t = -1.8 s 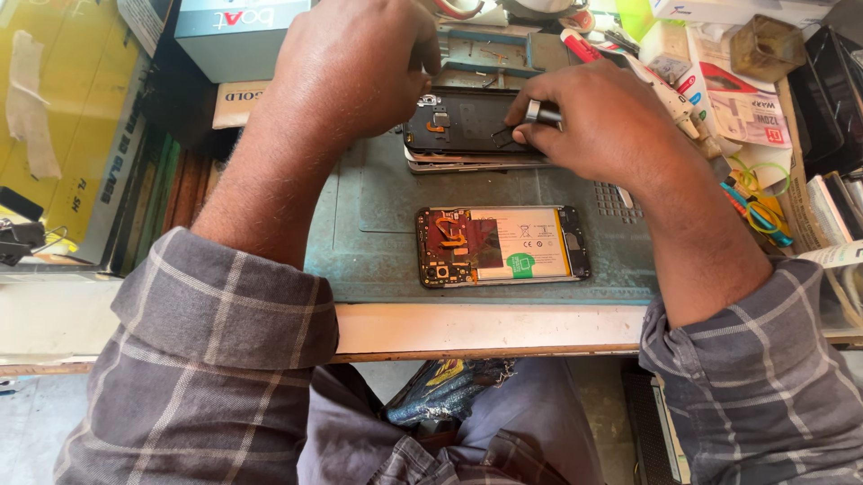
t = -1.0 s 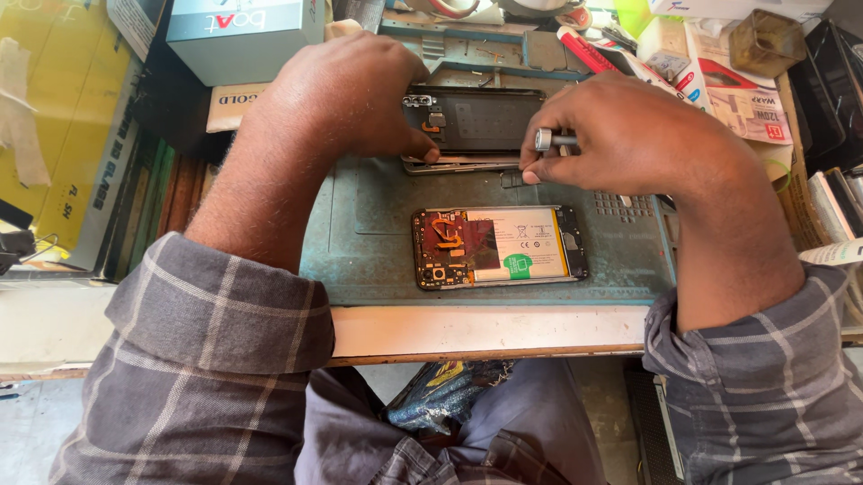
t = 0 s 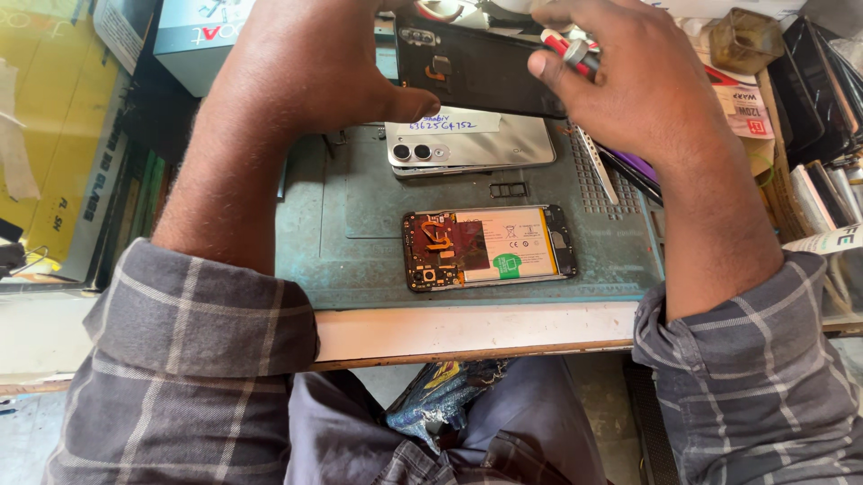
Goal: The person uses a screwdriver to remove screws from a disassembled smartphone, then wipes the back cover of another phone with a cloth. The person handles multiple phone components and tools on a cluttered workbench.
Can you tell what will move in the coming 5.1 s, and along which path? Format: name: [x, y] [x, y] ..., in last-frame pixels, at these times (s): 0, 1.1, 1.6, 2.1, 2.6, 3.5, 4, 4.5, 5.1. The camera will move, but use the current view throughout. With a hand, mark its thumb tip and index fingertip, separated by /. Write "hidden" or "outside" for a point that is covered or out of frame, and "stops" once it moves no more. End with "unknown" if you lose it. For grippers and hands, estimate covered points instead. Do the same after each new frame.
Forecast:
blue phone back cover with black inside: [483, 70] [500, 54] [500, 54] [520, 67] [528, 75] [529, 69] [483, 199] [482, 244] [477, 230]
opened smartphone body with black screen: [489, 247] [489, 247] [489, 247] [489, 247] [489, 247] [489, 247] [489, 247] [484, 255] [478, 266]
silver precision screwdriver: [588, 62] [616, 32] [613, 43] [643, 7] hidden hidden [540, 158] [517, 178] [493, 197]
left hand: [423, 114]/[415, 14] [434, 49]/[414, 34] [428, 39]/[398, 48] [431, 33]/[414, 19] [440, 5]/[428, 12] [433, 6]/[428, 10] unknown
right hand: [538, 66]/[547, 18] [564, 27]/[571, 17] [566, 33]/[569, 21] [584, 9]/[587, 4] [618, 14]/[501, 23] [608, 11]/[494, 34] [531, 238]/[473, 157] [519, 291]/[468, 202] [522, 275]/[469, 185]

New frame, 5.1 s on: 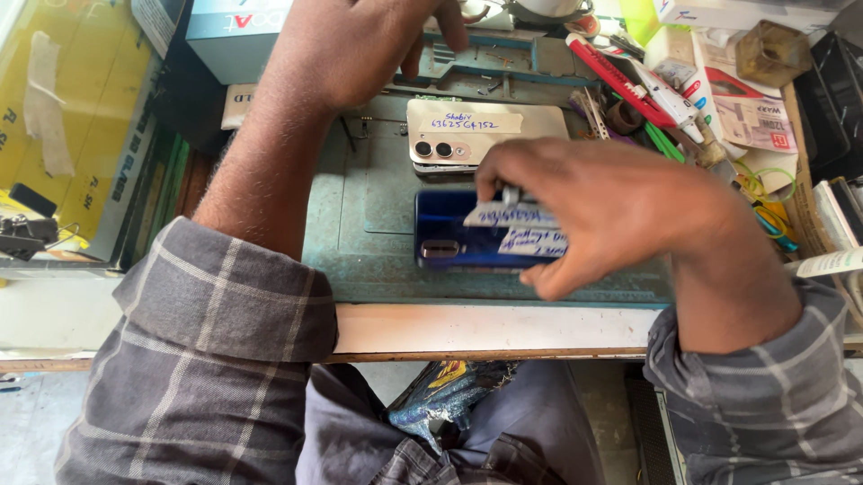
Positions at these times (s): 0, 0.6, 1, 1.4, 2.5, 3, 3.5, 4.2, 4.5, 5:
blue phone back cover with black inside: [496, 229] [577, 50] [561, 43] [570, 25] [548, 54] [515, 23] [489, 25] [490, 26] [488, 31] [508, 26]
opened smartphone body with black screen: [496, 264] [582, 74] [560, 61] [556, 49] [547, 55] [508, 21] [489, 26] [492, 27] [490, 32] [510, 27]
silver precision screwdriver: [515, 197] [670, 47] [644, 60] [655, 53] [615, 83] [553, 118] [541, 120] [620, 57] [610, 63] [600, 99]
left hand: outside/[451, 30] [525, 106]/[524, 13] [563, 88]/[549, 11] [546, 36]/[539, 8] [543, 44]/[522, 1] outside outside [473, 8]/outside outside outside
right hand: [540, 275]/[492, 184] [593, 128]/[608, 19] [574, 116]/[587, 24] [583, 90]/[582, 1] [544, 126]/outside [509, 111]/outside [511, 106]/[517, 8] [522, 75]/[542, 25] [549, 61]/[552, 109] [527, 75]/[548, 112]

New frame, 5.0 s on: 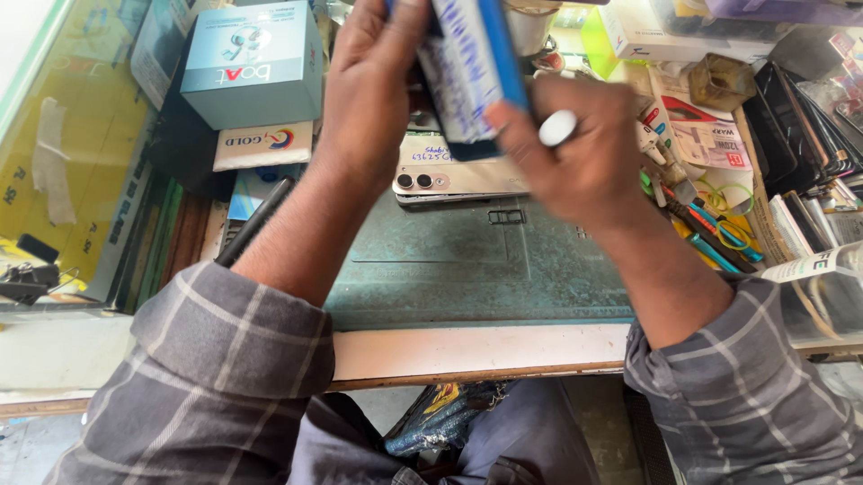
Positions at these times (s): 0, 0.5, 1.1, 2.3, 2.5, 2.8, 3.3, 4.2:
blue phone back cover with black inside: [469, 67] [489, 104] [495, 119] [493, 137] [485, 154] [473, 100] [491, 85] [481, 97]
opened smartphone body with black screen: [469, 70] [494, 109] [495, 122] [493, 137] [485, 148] [474, 89] [491, 81] [481, 91]
silver precision screwdriver: [557, 129] [552, 147] [631, 108] [644, 84] [588, 114] [589, 106] [593, 120] [559, 130]
left hand: [399, 3]/outside [446, 6]/[458, 81] [494, 32]/[470, 80] [506, 102]/[454, 98] [509, 127]/[457, 108] [497, 110]/[459, 77] [474, 95]/[462, 60] [468, 97]/[487, 57]
right hand: [488, 112]/[513, 142] [472, 140]/[506, 173] [560, 74]/[563, 147] [560, 85]/[570, 105] [521, 120]/[523, 114] [528, 97]/[531, 89] [518, 112]/[525, 62] [509, 103]/[524, 81]

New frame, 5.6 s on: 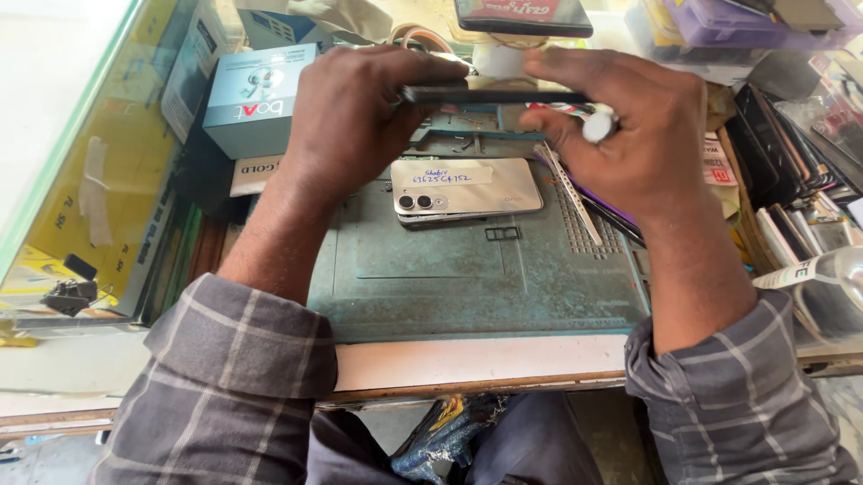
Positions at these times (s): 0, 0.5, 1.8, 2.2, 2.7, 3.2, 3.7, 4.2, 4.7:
blue phone back cover with black inside: [492, 98] [468, 126] [506, 114] [501, 118] [490, 114] [472, 110] [463, 160] hidden hidden
opened smartphone body with black screen: [492, 94] [468, 121] [505, 92] [500, 109] [490, 110] [471, 103] [462, 156] [428, 84] [416, 89]
silver precision screwdriver: [599, 127] [527, 164] [635, 96] [575, 123] [566, 135] [559, 134] [551, 161] [581, 111] [521, 206]
left hand: [437, 102]/[460, 71] [441, 121]/[467, 93] [481, 123]/[465, 104] [478, 127]/[461, 102] [460, 113]/[459, 92] [477, 136]/[458, 64] [475, 127]/[463, 124] [469, 95]/[428, 55] [397, 32]/[410, 46]
right hand: [523, 115]/[532, 73] [479, 149]/[487, 88] [565, 78]/[550, 57] [504, 121]/[505, 95] [498, 131]/[508, 88] [506, 124]/[502, 89] [482, 161]/[481, 116] [496, 119]/[526, 88] [505, 237]/[510, 220]

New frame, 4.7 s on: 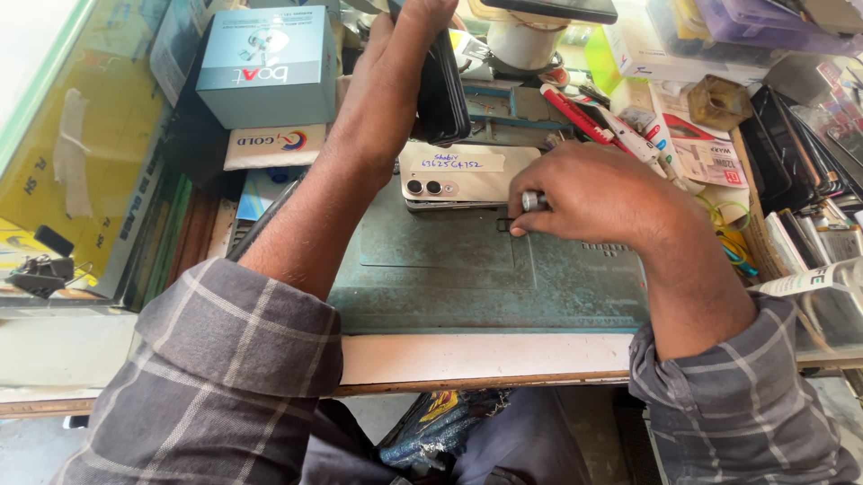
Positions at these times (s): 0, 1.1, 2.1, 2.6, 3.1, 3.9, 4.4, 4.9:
opened smartphone body with black screen: [437, 70] [453, 51] [458, 62] [457, 65] [500, 138] [487, 96] [477, 101] [492, 100]
small black SIM tray: [508, 225] [512, 134] hidden hidden hidden hidden hidden hidden
silver precision screwdriver: [535, 202] [550, 151] [546, 146] [498, 243] [514, 248] stops
left hand: [425, 3]/[432, 22] [513, 74]/outside [503, 69]/[442, 4] [482, 93]/[439, 41] [465, 191]/[482, 87] [446, 99]/outside [431, 57]/[439, 7] [447, 188]/[450, 130]
right hand: [517, 234]/[523, 217] [497, 144]/[504, 127] [494, 145]/[496, 138] [491, 265]/[480, 239] [517, 193]/[528, 120] [499, 147]/[514, 85] [485, 142]/[482, 100] [522, 208]/[515, 182]

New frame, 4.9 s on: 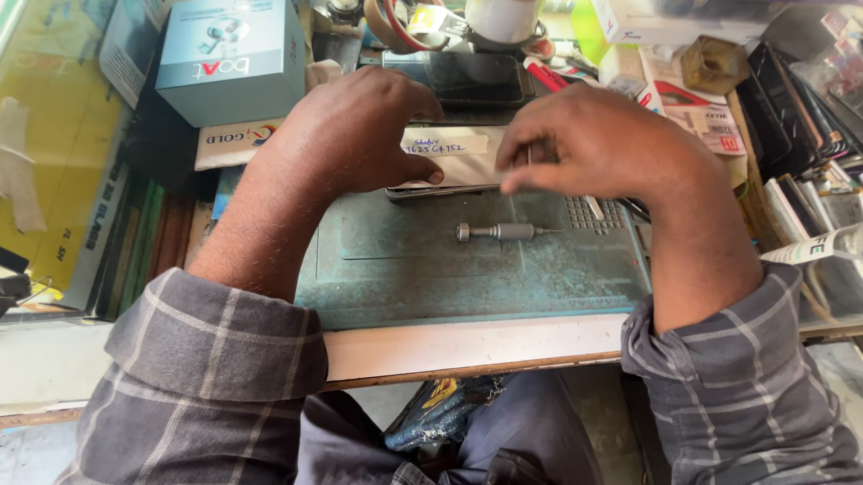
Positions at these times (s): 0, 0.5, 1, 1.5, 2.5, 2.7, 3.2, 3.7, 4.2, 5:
silver precision screwdriver: [504, 232] [571, 109] hidden hidden hidden hidden hidden hidden hidden hidden
silver phone back cover with handwritten label: [458, 158] [490, 159] [479, 157] [480, 161] [485, 149] [481, 155] [489, 151] [513, 75] [503, 61] [501, 103]
left hand: [432, 176]/[432, 115] [425, 197]/[432, 124] [421, 203]/[443, 109] [422, 210]/[455, 110] [426, 204]/[447, 77] [423, 209]/[451, 85] [423, 215]/[443, 87] [407, 155]/[381, 29] [382, 97]/[382, 75] [382, 67]/[365, 69]
right hand: [511, 193]/[503, 165] [570, 138]/[576, 107] [518, 175]/[514, 105] [516, 205]/[491, 117] [519, 187]/[482, 89] [515, 192]/[480, 95] [515, 192]/[485, 99] [542, 127]/[530, 31] [585, 41]/[539, 90] [579, 34]/[544, 64]

